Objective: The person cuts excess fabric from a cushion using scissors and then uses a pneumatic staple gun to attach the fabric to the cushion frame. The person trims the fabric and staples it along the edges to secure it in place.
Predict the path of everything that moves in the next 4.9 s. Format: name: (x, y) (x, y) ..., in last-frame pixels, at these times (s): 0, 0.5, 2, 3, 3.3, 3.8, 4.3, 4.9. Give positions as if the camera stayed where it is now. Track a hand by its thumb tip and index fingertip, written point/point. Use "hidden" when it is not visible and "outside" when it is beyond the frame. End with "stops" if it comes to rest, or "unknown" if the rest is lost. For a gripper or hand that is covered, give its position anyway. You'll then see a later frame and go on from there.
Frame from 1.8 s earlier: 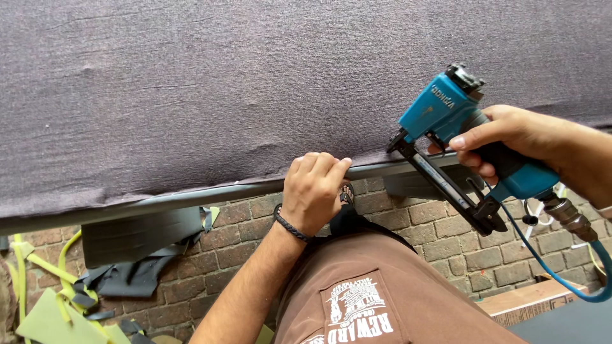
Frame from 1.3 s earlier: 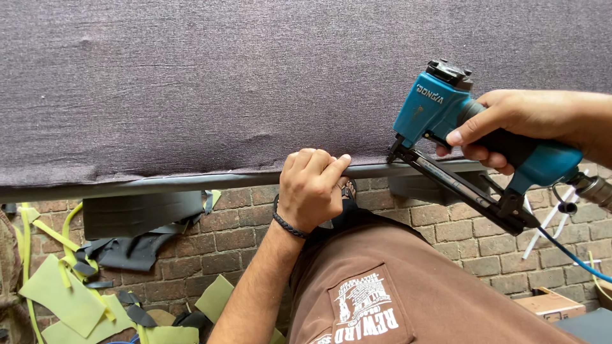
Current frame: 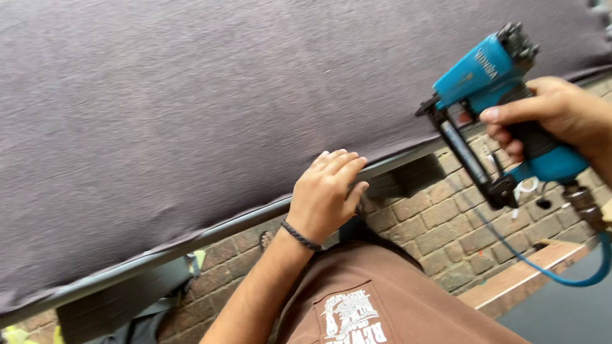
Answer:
blue pneumatic staple gun: (497, 110) (455, 120) outside (551, 90) (519, 96) outside outside outside
left hand: (365, 183)/(362, 160) (388, 169)/(383, 156) (495, 142)/(495, 108) (440, 130)/(445, 132) (426, 131)/(428, 134) (498, 111)/(499, 99) (545, 112)/(551, 114) (537, 82)/(538, 78)
right hand: (480, 120)/(487, 129) (447, 133)/(433, 138) (596, 92)/(603, 94) (544, 104)/(544, 112) (512, 107)/(502, 120) outside/(604, 72) outside outside

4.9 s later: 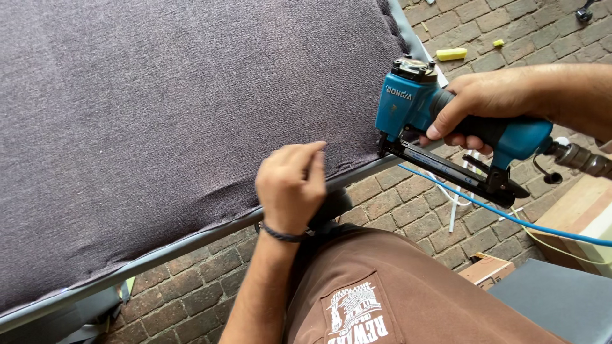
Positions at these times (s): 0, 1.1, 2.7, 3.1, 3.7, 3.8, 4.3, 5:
blue pneumatic staple gun: (445, 122) (450, 145) (405, 98) (251, 166) outside outside outside outside
left hand: (321, 151)/(323, 146) (353, 175)/(351, 162) (199, 252)/(188, 234) (137, 279)/(119, 262) outside outside outside outside
right hand: (427, 141)/(432, 145) (429, 165)/(435, 160) (405, 144)/(412, 130) unknown

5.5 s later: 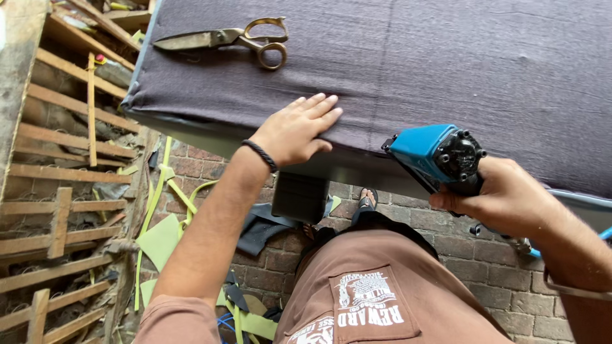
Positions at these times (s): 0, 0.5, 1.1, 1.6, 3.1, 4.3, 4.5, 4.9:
blue pneumatic staple gun: (442, 164) (415, 152) (393, 147) (510, 151) (569, 174) (429, 136) (399, 130) (326, 90)
left hand: (325, 144)/(337, 110) (326, 133)/(345, 123) (318, 130)/(343, 125) (382, 163)/(383, 144) (451, 192)/(447, 175) (310, 171)/(306, 162) (290, 191)/(284, 183) (286, 204)/(284, 201)
right hand: (428, 200)/(445, 194) (406, 183)/(420, 180) (389, 179)/(408, 175) (485, 168)/(500, 157) (549, 184)/(546, 190) (417, 144)/(415, 158) (392, 147)/(400, 148) (358, 95)/(283, 106)

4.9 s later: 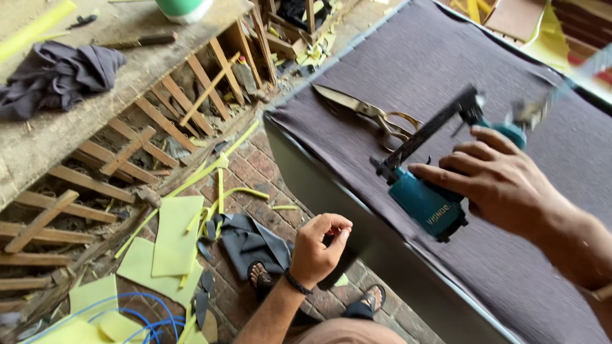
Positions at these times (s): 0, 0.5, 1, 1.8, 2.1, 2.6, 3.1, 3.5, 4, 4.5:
blue pneumatic staple gun: (442, 172) (244, 117) (229, 68) (221, 15) (222, 14) outside outside outside outside (204, 28)
left hand: (345, 227)/(346, 223) (222, 181)/(226, 178) (168, 133)/(170, 126) (176, 27)/(178, 24) outside outside outside outside outside outside
right hand: (461, 192)/(404, 160) (249, 135)/(219, 115) (218, 67)/(227, 67) (244, 11)/(239, 21) outside/(233, 5) outside outside outside outside (220, 47)/(225, 48)

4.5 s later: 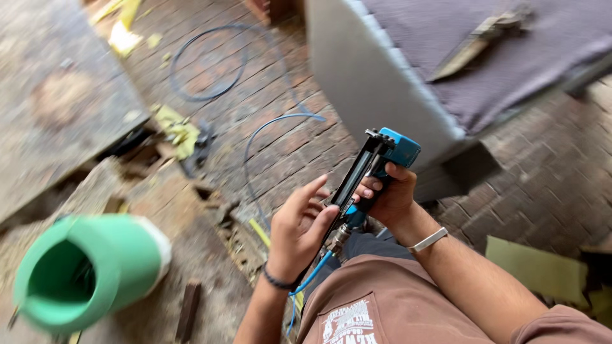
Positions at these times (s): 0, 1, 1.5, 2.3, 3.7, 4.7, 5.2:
blue pneumatic staple gun: (373, 177) outside outside outside outside outside (591, 7)
left hand: (331, 209)/(326, 186) outside (606, 50)/(606, 32) outside (552, 57)/(553, 44) (548, 67)/(558, 51) (533, 66)/(537, 59)
right hand: (392, 163)/(375, 166) outside outside outside outside (607, 2)/outside (593, 13)/(591, 23)

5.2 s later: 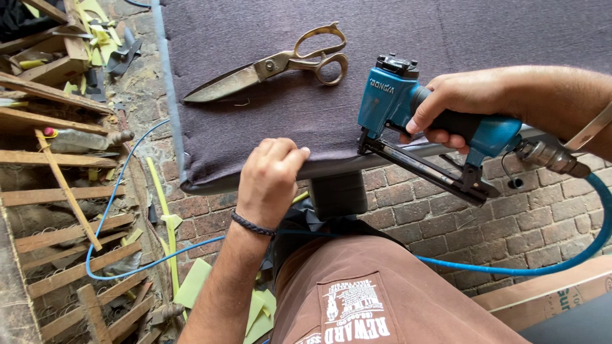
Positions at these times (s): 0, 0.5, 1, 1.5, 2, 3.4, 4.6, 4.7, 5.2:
blue pneumatic staple gun: (423, 119) (407, 123) (388, 153) (382, 163) (362, 145) (310, 163) (356, 190) (357, 189) (362, 175)
left hand: (297, 156)/(306, 150) (277, 159)/(288, 147) (292, 174)/(305, 163) (280, 175)/(292, 160) (266, 192)/(272, 175) (200, 213)/(202, 207) (260, 193)/(264, 185) (264, 180)/(271, 176) (278, 143)/(279, 143)
right hand: (413, 129)/(421, 139) (390, 139)/(408, 144) (404, 180)/(419, 173) (397, 189)/(416, 186) (350, 161)/(371, 165) (300, 185)/(320, 189) (341, 207)/(340, 199) (342, 203)/(341, 196) (351, 188)/(351, 188)

